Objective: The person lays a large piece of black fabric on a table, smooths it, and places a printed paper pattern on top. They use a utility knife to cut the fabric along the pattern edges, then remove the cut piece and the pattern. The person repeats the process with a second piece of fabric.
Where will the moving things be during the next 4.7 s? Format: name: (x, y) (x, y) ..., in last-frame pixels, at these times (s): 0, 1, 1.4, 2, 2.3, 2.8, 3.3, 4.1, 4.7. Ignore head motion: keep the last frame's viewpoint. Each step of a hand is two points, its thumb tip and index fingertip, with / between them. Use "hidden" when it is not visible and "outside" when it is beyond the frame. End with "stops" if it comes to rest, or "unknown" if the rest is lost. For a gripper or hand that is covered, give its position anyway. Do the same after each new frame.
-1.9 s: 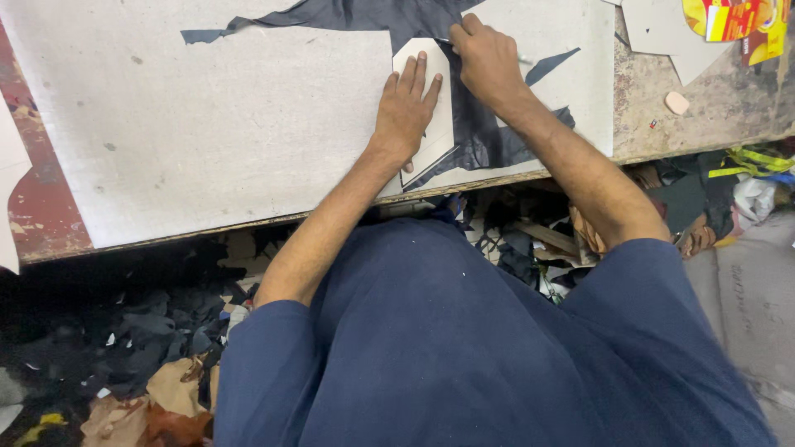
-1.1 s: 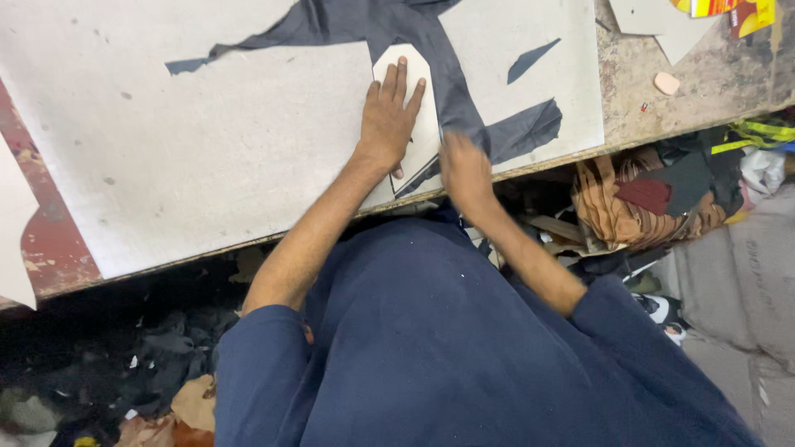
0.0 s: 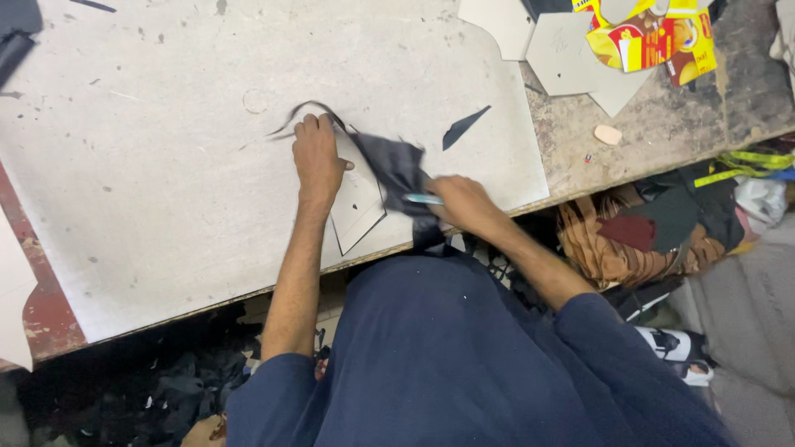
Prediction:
blue utility knife: (422, 199) (502, 148) (469, 157) (585, 103) (692, 74) (581, 46) (617, 8) (620, 38) (620, 38)
small paper pattern: (354, 199) (337, 192) (340, 196) (562, 87) (642, 49) outside stops
small cut black fabric piece: hidden hidden hidden (544, 57) (653, 12) (581, 30) stops
large black leather-like fabric piece: hidden hidden hidden hidden hidden outside outside (367, 136) (299, 135)
left hand: (352, 166)/(331, 130) (326, 165)/(288, 160) (326, 169)/(298, 170) (565, 94)/(572, 55) (628, 52)/(645, 15) outside outside (222, 199)/(213, 193) (176, 226)/(163, 223)
right hand: (445, 204)/(442, 197) (500, 157)/(494, 139) (469, 167)/(461, 150) (543, 117)/(560, 67) (644, 73)/(653, 56) (566, 55)/(582, 28) (589, 57)/(606, 21) (430, 18)/outside (408, 179)/(424, 173)

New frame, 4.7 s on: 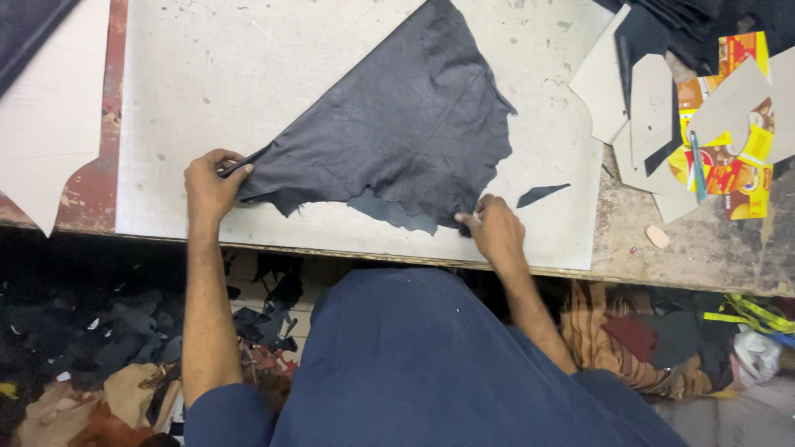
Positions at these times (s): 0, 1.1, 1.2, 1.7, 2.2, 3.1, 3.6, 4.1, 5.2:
large black leather-like fabric piece: (391, 134) (392, 114) (387, 125) (283, 161) outside (351, 106) (308, 100) (334, 110) (361, 117)
left hand: (246, 166)/(235, 160) (449, 240)/(454, 180) (453, 199)/(445, 154) (246, 173)/(255, 145) outside (351, 138)/(344, 96) (387, 146)/(389, 110) (472, 170)/(475, 131) (215, 124)/(167, 117)
right hand: (468, 210)/(483, 211) (493, 153)/(473, 163) (425, 202)/(403, 204) (443, 102)/(395, 97) (603, 37)/(616, 26) (450, 156)/(479, 119) (401, 206)/(415, 156) (503, 316)/(510, 294) (455, 97)/(492, 63)

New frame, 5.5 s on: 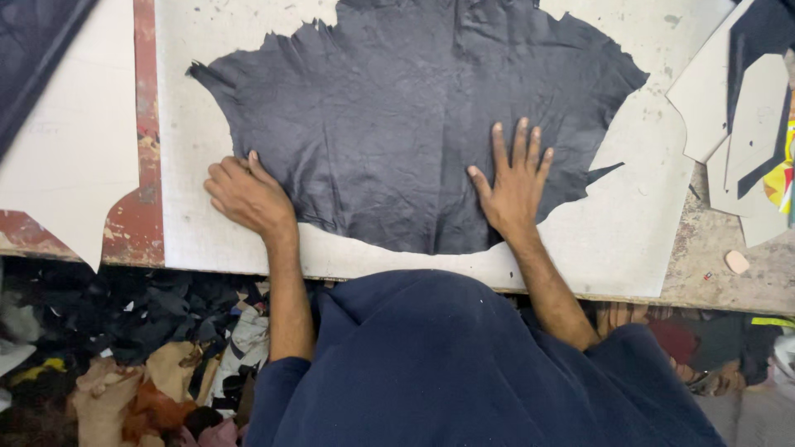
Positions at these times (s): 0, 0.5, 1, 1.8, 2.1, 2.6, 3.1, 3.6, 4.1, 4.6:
large black leather-like fabric piece: (416, 124) (416, 136) (430, 123) (422, 141) stops
large paper pattern: (75, 130) (75, 130) (75, 130) (87, 119) (88, 99) (297, 98) (457, 91) (419, 119) (406, 125) (376, 125)
left hand: (256, 155)/(243, 165) (257, 148)/(219, 136) (409, 150)/(377, 103) (96, 208)/(37, 237) (52, 191)/(64, 193) (397, 219)/(419, 197) (389, 231)/(381, 219) (287, 202)/(275, 209) (282, 210)/(267, 203) (287, 192)/(280, 174)
right hand: (471, 170)/(501, 128) (532, 169)/(567, 137) (521, 177)/(554, 137) (578, 188)/(595, 169) (515, 183)/(525, 157) (438, 263)/(419, 210) (558, 158)/(558, 135) (524, 184)/(526, 137) (518, 181)/(512, 143) (491, 161)/(479, 129)

